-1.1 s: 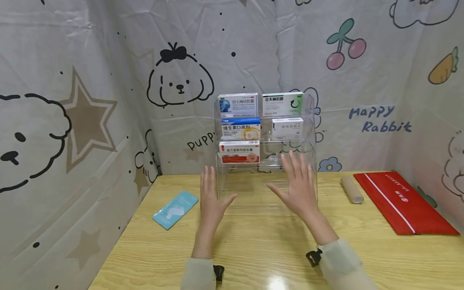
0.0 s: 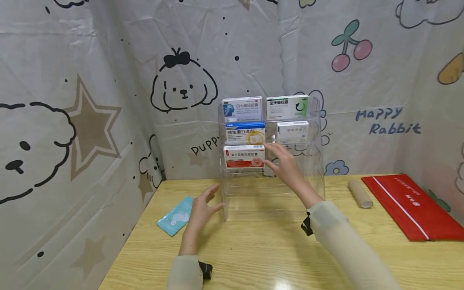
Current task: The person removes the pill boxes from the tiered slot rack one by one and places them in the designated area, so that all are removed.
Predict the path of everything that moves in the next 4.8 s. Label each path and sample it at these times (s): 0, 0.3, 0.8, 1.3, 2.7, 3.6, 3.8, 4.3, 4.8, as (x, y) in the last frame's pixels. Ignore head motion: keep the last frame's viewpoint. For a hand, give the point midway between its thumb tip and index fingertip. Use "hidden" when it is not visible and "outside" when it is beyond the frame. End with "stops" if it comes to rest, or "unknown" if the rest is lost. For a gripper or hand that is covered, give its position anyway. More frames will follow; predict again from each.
red and white pill box: (244, 156) (244, 156) (244, 157) (244, 158) (247, 153) (255, 160) (255, 166) (254, 183) (253, 204)
right hand: (262, 152) (260, 152) (259, 153) (259, 153) (264, 151) (273, 160) (274, 166) (272, 181) (270, 201)

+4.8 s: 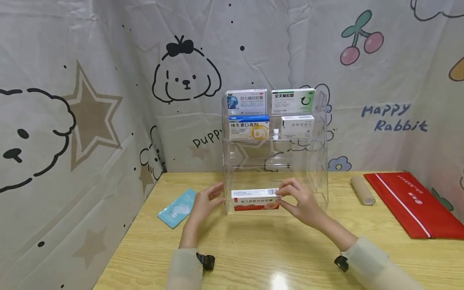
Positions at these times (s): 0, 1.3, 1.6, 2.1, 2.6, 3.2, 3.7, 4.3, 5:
red and white pill box: (256, 200) (249, 230) stops
right hand: (273, 196) (266, 220) (266, 220) (263, 218) (263, 220) (264, 216) (270, 193) (285, 160) (301, 127)

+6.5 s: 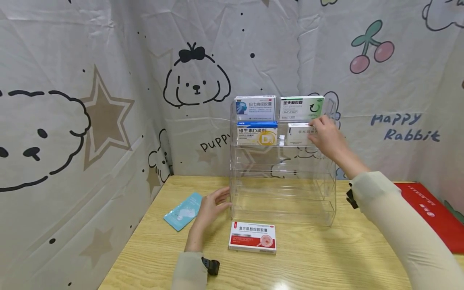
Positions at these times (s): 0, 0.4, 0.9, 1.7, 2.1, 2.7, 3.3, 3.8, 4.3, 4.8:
small white pill box: (304, 135) (303, 134) (300, 132) (301, 128) (304, 139) (305, 164) (303, 190) (302, 211) (303, 229) (304, 238)
right hand: (307, 131) (306, 131) (305, 130) (309, 128) (311, 139) (313, 163) (310, 189) (310, 208) (309, 223) (308, 230)

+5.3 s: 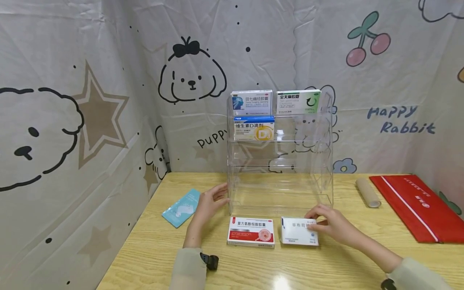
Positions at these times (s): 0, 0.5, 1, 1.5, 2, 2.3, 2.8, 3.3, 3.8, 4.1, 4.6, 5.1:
right hand: (304, 221) (302, 221) (301, 224) (302, 224) (303, 216) (300, 198) (295, 167) (282, 140) (272, 125) (268, 122) stops

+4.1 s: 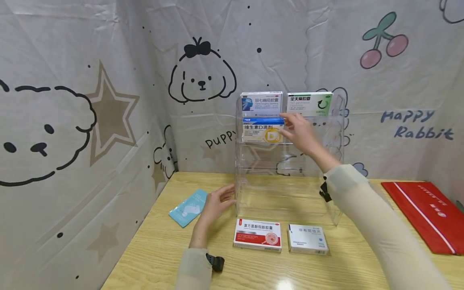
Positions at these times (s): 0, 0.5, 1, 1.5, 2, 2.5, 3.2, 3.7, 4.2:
blue, white and yellow vitamin D box: (263, 130) (263, 130) (263, 130) (264, 130) (268, 127) (275, 119) (277, 149) (274, 186) (267, 229)
right hand: (277, 124) (276, 126) (275, 126) (276, 125) (281, 121) (290, 118) (294, 150) (293, 184) (286, 220)

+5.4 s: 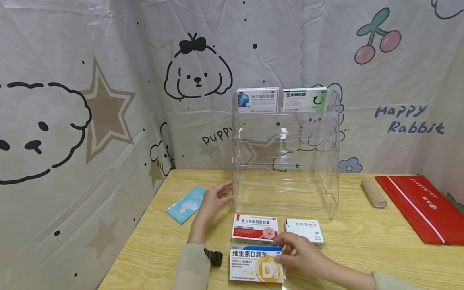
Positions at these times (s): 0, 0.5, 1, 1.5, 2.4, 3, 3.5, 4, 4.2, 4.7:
right hand: (271, 249) (270, 250) (270, 251) (270, 250) (290, 187) (306, 139) (315, 110) (321, 94) (318, 92) (313, 95)

